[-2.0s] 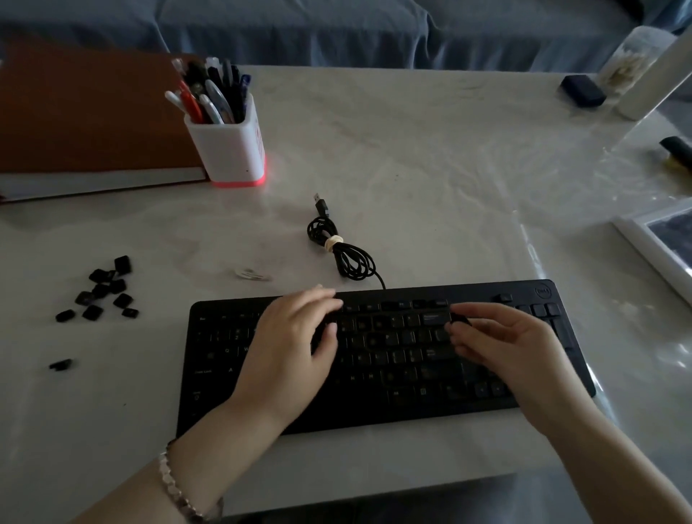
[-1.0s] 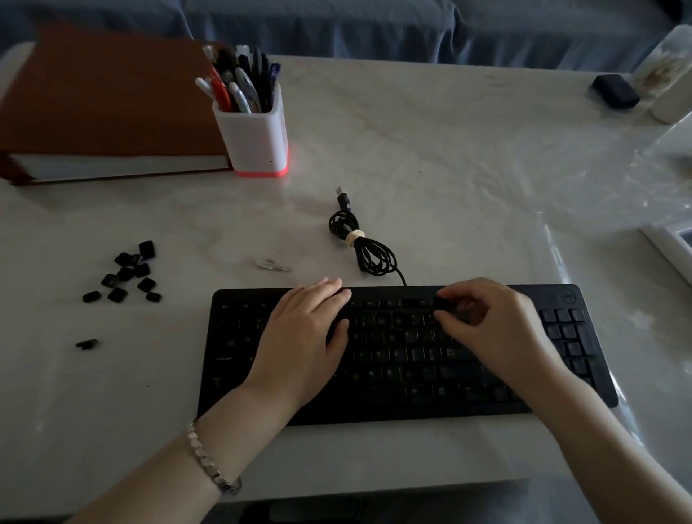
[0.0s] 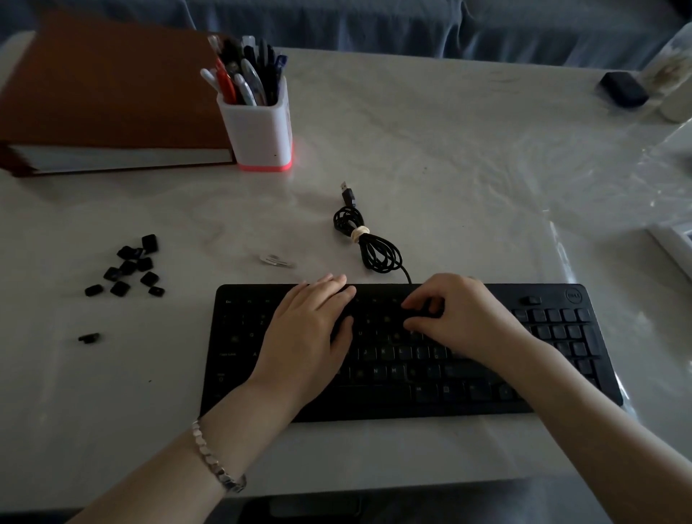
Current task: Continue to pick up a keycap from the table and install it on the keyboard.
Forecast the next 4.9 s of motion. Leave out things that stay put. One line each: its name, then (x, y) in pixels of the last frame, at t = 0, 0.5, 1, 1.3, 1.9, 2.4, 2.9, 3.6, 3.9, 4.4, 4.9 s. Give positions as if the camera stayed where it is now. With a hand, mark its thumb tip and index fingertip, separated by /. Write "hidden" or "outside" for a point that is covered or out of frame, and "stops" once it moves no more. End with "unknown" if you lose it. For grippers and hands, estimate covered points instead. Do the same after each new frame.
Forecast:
black keycap: (412, 312) (424, 370) (422, 372) (421, 372) (423, 369) (419, 372) (420, 370) (415, 363) hidden hidden hidden
small black keycap: (89, 338) (89, 338) (89, 338) (89, 338) (89, 338) (89, 338) (89, 338) (89, 338) (89, 338) (72, 346) (157, 328)
small black keycap: (156, 292) (156, 292) (156, 292) (156, 292) (156, 292) (156, 292) (156, 292) (156, 292) (156, 292) (153, 291) (178, 288)
left hand: (347, 316)/(348, 295) (348, 316)/(348, 295) (347, 316)/(347, 295) (347, 316)/(348, 294) (347, 316)/(350, 294) (347, 317)/(348, 295) (347, 318)/(348, 296) (347, 317)/(350, 295) (337, 312)/(345, 284) (104, 345)/(99, 333) (123, 328)/(114, 326)
right hand: (399, 317)/(394, 299) (411, 379)/(403, 360) (406, 380)/(401, 361) (406, 378)/(402, 362) (411, 378)/(406, 359) (401, 377)/(400, 357) (406, 376)/(400, 357) (405, 370)/(404, 362) (391, 361)/(389, 351) (148, 287)/(150, 274) (166, 275)/(157, 278)

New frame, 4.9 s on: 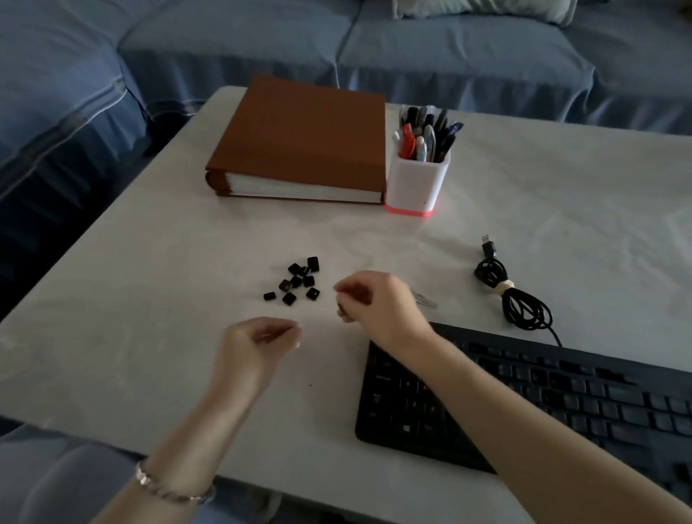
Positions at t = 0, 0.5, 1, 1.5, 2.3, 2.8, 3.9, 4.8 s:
small black keycap: (337, 340) (438, 341) (512, 358) (528, 365) (485, 355) (483, 348) (484, 344) hidden
small black keycap: (339, 307) (517, 357) (540, 374) (556, 384) hidden hidden hidden (612, 372)
left hand: (298, 333)/(300, 331) (428, 340)/(431, 339) (507, 371)/(513, 337) (527, 375)/(531, 356) (477, 363)/(497, 350) (479, 350)/(477, 348) (471, 341)/(471, 346) (526, 346)/(520, 322)
right hand: (340, 295)/(332, 296) (507, 369)/(514, 346) (531, 388)/(539, 366) (553, 399)/(559, 386) (556, 388)/(553, 379) (559, 388)/(558, 378) (560, 385)/(559, 375) (602, 384)/(626, 367)

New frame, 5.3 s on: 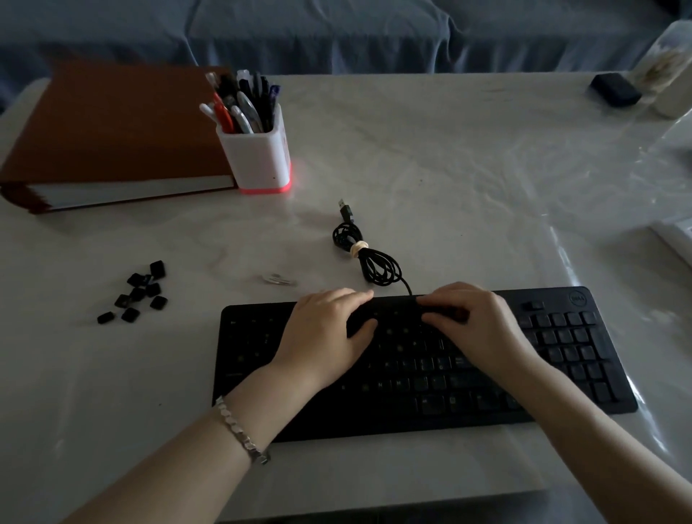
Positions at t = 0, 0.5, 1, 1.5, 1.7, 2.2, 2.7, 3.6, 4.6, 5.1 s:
small black keycap: (426, 309) (418, 310) (419, 310) (415, 310) (415, 309) (434, 295) (448, 309) hidden hidden hidden
small black keycap: (105, 318) (105, 318) (105, 318) (105, 318) (105, 318) (105, 318) (105, 318) (105, 318) (79, 316) (138, 305)
square black keycap: (159, 303) (159, 303) (159, 303) (159, 303) (159, 303) (159, 303) (159, 303) (159, 303) (156, 310) (236, 290)
left hand: (376, 319)/(372, 289) (373, 320)/(370, 292) (372, 320)/(370, 292) (372, 320)/(372, 291) (371, 319)/(370, 291) (373, 313)/(374, 282) (372, 320)/(371, 290) (160, 317)/(160, 286) (76, 319)/(78, 306) (129, 321)/(141, 298)
right hand: (422, 315)/(412, 297) (413, 310)/(402, 298) (420, 315)/(412, 304) (423, 324)/(417, 310) (419, 315)/(413, 311) (437, 289)/(427, 284) (449, 310)/(445, 306) (241, 309)/(228, 302) (166, 308)/(163, 301) (233, 276)/(225, 280)

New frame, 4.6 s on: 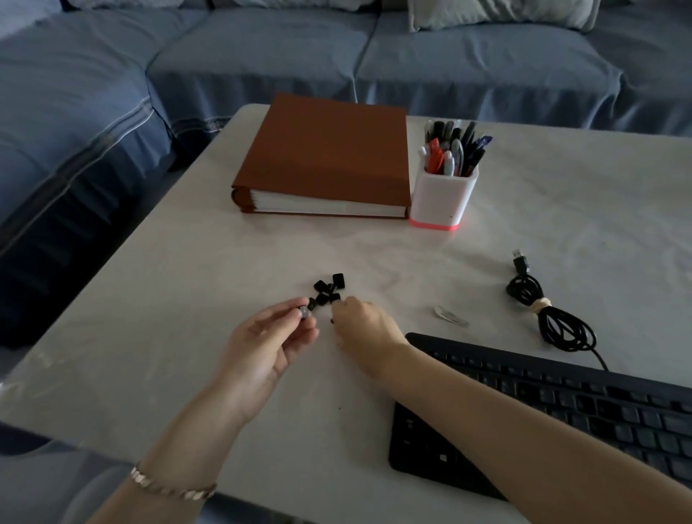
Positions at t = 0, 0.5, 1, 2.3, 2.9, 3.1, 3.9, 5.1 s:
small black keycap: (305, 312) (389, 322) (552, 392) (611, 387) (617, 389) (616, 389) hidden hidden
square black keycap: (335, 318) (455, 325) hidden hidden hidden hidden (583, 394) (593, 404)
left hand: (299, 314)/(314, 305) (388, 336)/(393, 316) (543, 403)/(564, 392) (614, 377)/(588, 366) (612, 372)/(577, 363) (606, 373)/(585, 364) (605, 411)/(602, 393) (598, 413)/(604, 374)
right hand: (346, 318)/(340, 311) (449, 311)/(455, 316) (541, 404)/(542, 384) (614, 392)/(604, 380) (639, 418)/(613, 386) (655, 406)/(630, 371) (596, 378)/(560, 407) (602, 397)/(582, 418)

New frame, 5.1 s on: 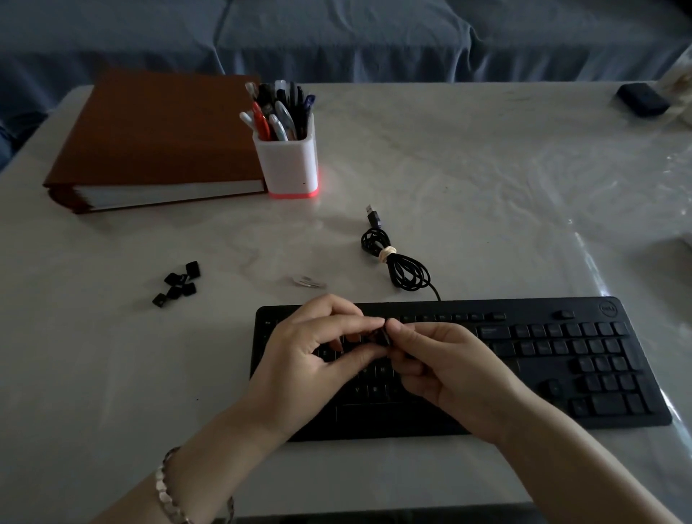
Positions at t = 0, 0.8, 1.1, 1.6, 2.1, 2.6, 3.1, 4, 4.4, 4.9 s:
square black keycap: (382, 336) (378, 328) (381, 340) (434, 360) (519, 358) (469, 354) (423, 363) (444, 332) stops
left hand: (385, 342)/(388, 307) (388, 337)/(382, 308) (391, 350)/(390, 319) (423, 364)/(441, 355) (388, 339)/(391, 326) (346, 337)/(336, 306) (341, 336)/(338, 306) stops
right hand: (386, 328)/(375, 350) (405, 340)/(375, 339) (398, 355)/(378, 349) (421, 372)/(425, 349) (504, 368)/(517, 354) (451, 366)/(465, 353) (412, 369)/(412, 347) (430, 340)/(434, 327) (430, 342)/(434, 328) (435, 339)/(434, 329)

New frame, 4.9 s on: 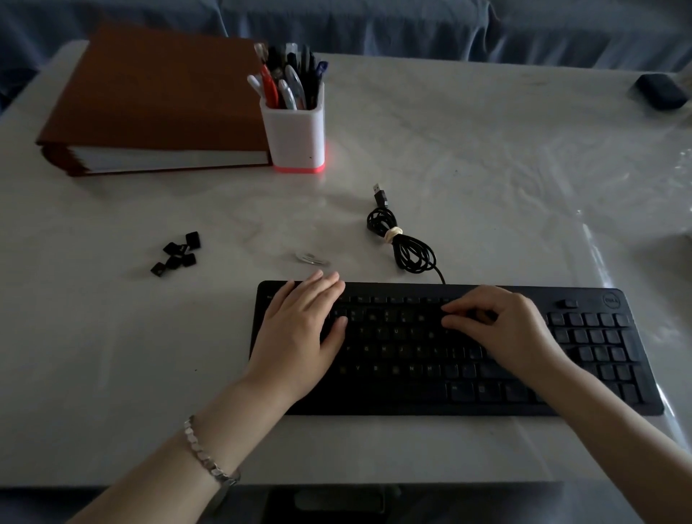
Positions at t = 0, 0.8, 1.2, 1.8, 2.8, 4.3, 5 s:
square black keycap: hidden hidden hidden hidden (400, 301) (431, 316) (431, 315)
left hand: (344, 314)/(341, 287) (343, 314)/(342, 285) (343, 313)/(341, 284) (342, 316)/(344, 286) (310, 310)/(312, 285) stops
right hand: (438, 321)/(437, 311) (449, 339)/(448, 321) (428, 310)/(422, 302) (439, 307)/(429, 314) (398, 334)/(395, 294) (428, 328)/(412, 309) (425, 329)/(411, 304)

